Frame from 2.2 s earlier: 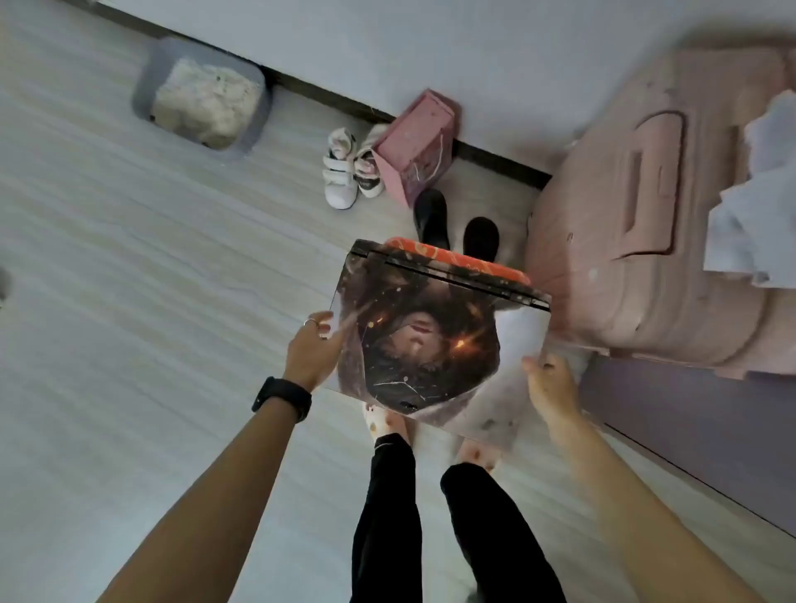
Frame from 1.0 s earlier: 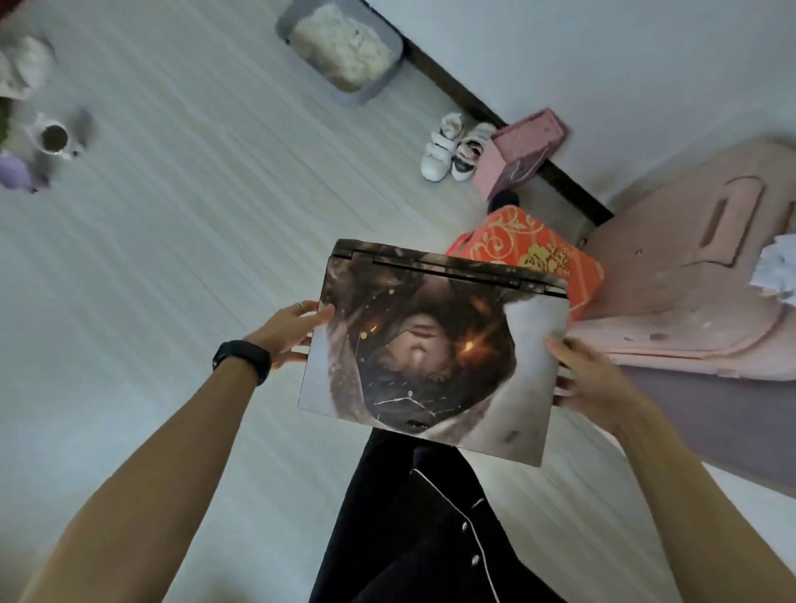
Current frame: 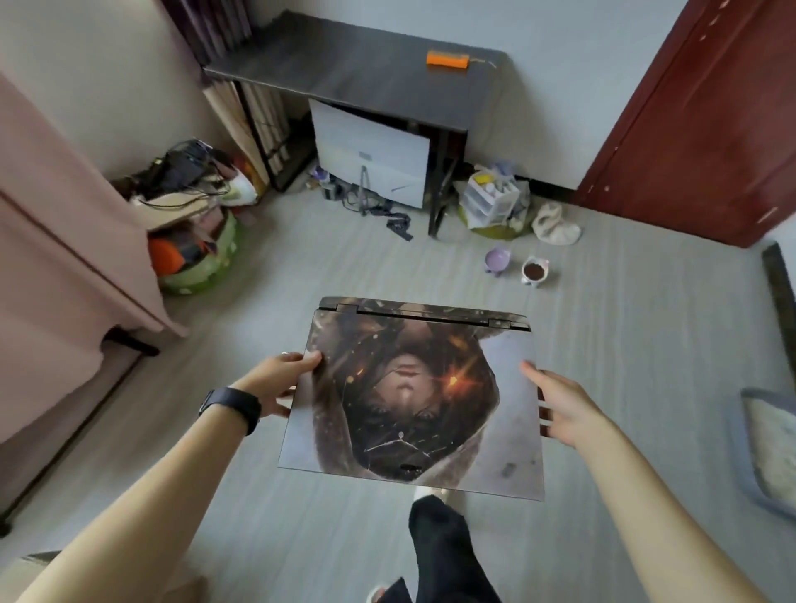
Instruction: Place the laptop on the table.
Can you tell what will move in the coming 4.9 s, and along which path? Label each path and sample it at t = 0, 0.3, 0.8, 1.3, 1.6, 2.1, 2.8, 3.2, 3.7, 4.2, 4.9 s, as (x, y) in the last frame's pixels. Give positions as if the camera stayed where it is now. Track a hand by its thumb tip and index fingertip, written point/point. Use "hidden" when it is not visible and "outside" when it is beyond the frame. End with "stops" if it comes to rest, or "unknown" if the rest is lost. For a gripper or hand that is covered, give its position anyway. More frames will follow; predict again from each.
laptop with printed portrait skin: (417, 393) (379, 278) (340, 154) (336, 102) (337, 78) (341, 72) (357, 78) (359, 81) (356, 81) (355, 68) (361, 65)
left hand: (325, 355)/(317, 364) (294, 232)/(288, 245) (266, 102)/(262, 121) (276, 49)/(272, 66) (286, 26)/(283, 39) (304, 29)/(301, 40) (326, 41)/(323, 49) (327, 48)/(324, 54) (323, 48)/(319, 55) (320, 62)/(323, 45) (325, 62)/(330, 43)
right hand: (517, 364)/(515, 379) (453, 224)/(454, 240) (391, 96)/(395, 113) (377, 53)/(377, 63) (373, 33)/(374, 46) (373, 37)/(376, 50) (390, 50)/(394, 63) (386, 52)/(394, 66) (383, 53)/(391, 65) (353, 59)/(381, 53) (362, 61)/(385, 49)

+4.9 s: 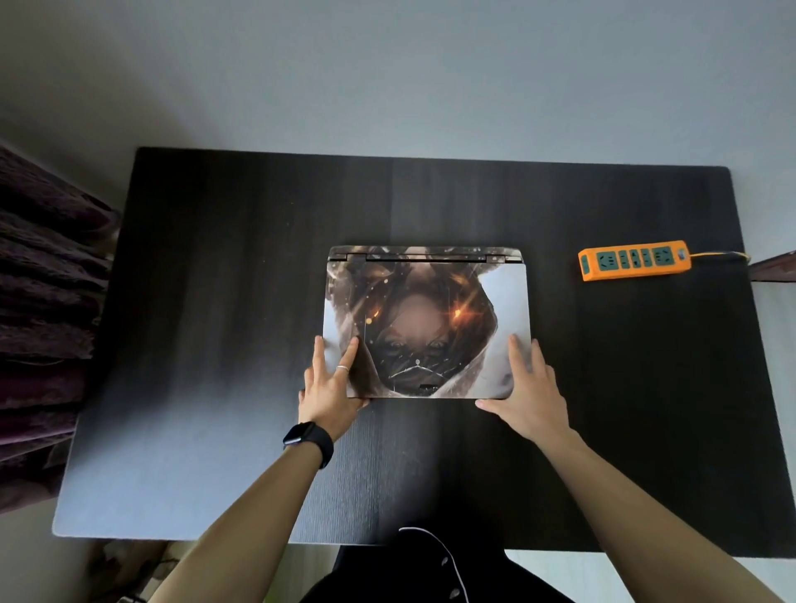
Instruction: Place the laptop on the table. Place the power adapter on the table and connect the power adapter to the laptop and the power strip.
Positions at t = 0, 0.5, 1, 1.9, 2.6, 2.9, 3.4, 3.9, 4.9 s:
left hand: (368, 401)/(353, 338) (349, 399)/(352, 342) (329, 449)/(326, 420) outside outside outside outside outside outside
right hand: (475, 399)/(514, 332) (483, 401)/(515, 340) (438, 438)/(443, 409) outside outside outside outside outside unknown

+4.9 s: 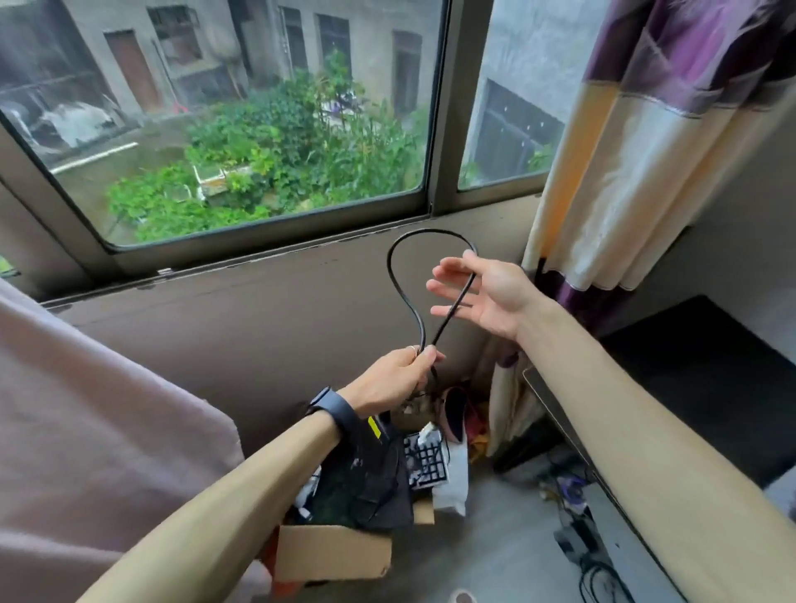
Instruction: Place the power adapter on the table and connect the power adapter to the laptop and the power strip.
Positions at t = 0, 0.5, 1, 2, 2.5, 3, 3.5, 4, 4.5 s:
black power adapter with cables: (374, 438) (534, 412) (788, 406) outside outside outside outside outside outside
left hand: (434, 346)/(446, 365) (590, 262)/(590, 301) outside outside outside outside outside outside outside
right hand: (467, 255)/(445, 269) (560, 425)/(545, 428) (718, 566)/outside unknown

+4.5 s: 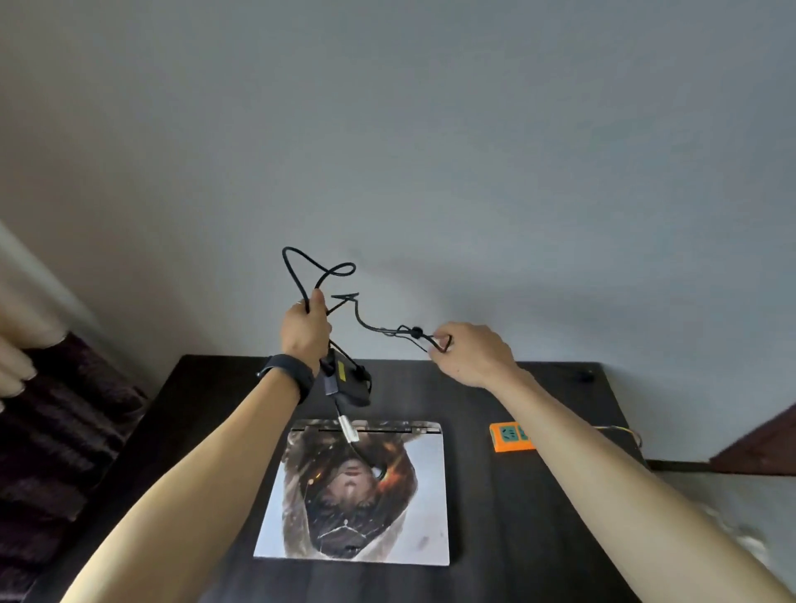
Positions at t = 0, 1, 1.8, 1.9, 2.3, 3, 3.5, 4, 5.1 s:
black power adapter with cables: (347, 379) (430, 418) (463, 400) (463, 396) (478, 382) (480, 385) (477, 377) (454, 376) (476, 382)
left hand: (315, 291)/(325, 316) (349, 347)/(354, 354) (339, 361)/(314, 364) (344, 365)/(329, 363) (386, 393)/(368, 372) (412, 410)/(408, 398) (410, 402)/(408, 397) (419, 331)/(410, 330) (371, 446)/(365, 421)
right hand: (433, 348)/(433, 342) (436, 410)/(439, 416) (482, 395)/(505, 415) (478, 397)/(499, 412) (483, 386)/(495, 393) (521, 358)/(532, 359) (518, 334)/(514, 339) (456, 371)/(446, 363) (402, 409)/(401, 408)

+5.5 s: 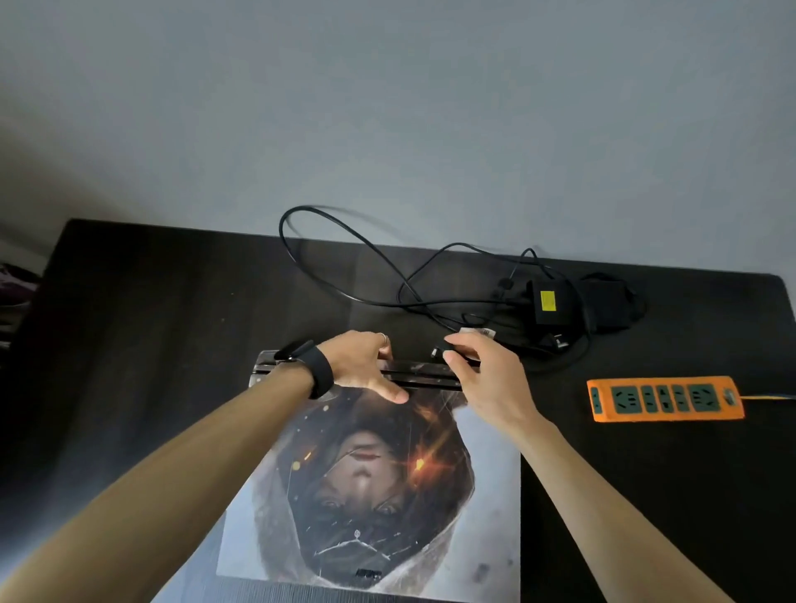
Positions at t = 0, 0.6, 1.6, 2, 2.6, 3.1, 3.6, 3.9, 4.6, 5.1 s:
laptop with printed portrait skin: (376, 468) (361, 531) (357, 546) (358, 540) (371, 482) (375, 481) stops
black power adapter with cables: (580, 305) (583, 316) (588, 320) (588, 318) (581, 305) stops
left hand: (407, 397)/(388, 364) (407, 447)/(376, 400) (408, 453)/(374, 415) (407, 440)/(374, 408) (404, 381)/(377, 369) (405, 376)/(391, 360) (409, 380)/(403, 351) (409, 380)/(400, 350) (419, 378)/(414, 344) (493, 354)/(488, 337)
right hand: (451, 353)/(447, 340) (461, 421)/(453, 393) (428, 480)/(421, 404) (425, 453)/(419, 385) (447, 367)/(438, 359) (454, 365)/(445, 361) (482, 359)/(472, 360) (488, 357)/(483, 355) (503, 375)/(497, 374) (547, 344)/(541, 337)

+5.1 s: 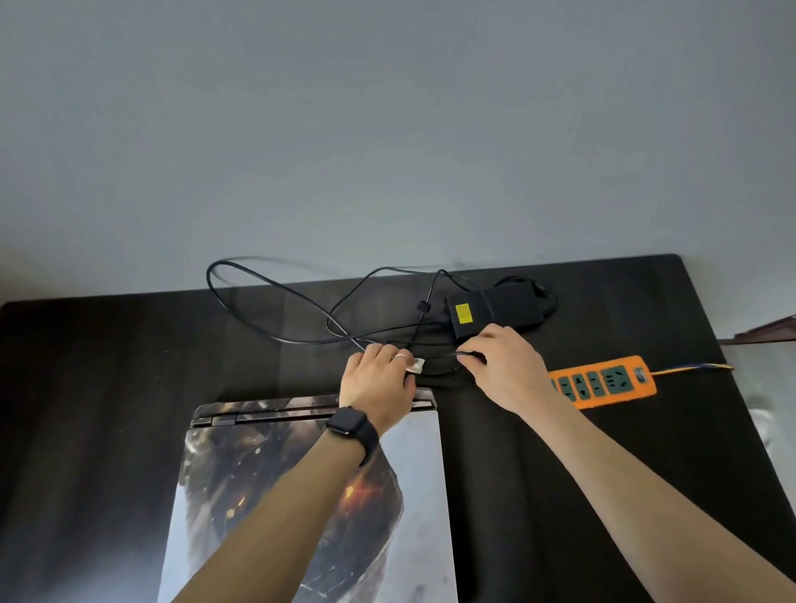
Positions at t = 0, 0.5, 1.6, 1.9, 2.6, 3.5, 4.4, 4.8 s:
left hand: (414, 368)/(411, 353) (345, 358)/(379, 335) (519, 428)/(507, 376) (540, 418)/(518, 363) (534, 411)/(517, 362) (533, 410)/(517, 362) (525, 411)/(511, 367) (422, 342)/(439, 353)
right hand: (463, 351)/(460, 345) (456, 344)/(460, 333) (570, 379)/(576, 383) (578, 359)/(585, 360) (576, 372)/(584, 369) (588, 373)/(591, 373) (547, 384)/(558, 387) (545, 390)/(554, 392)

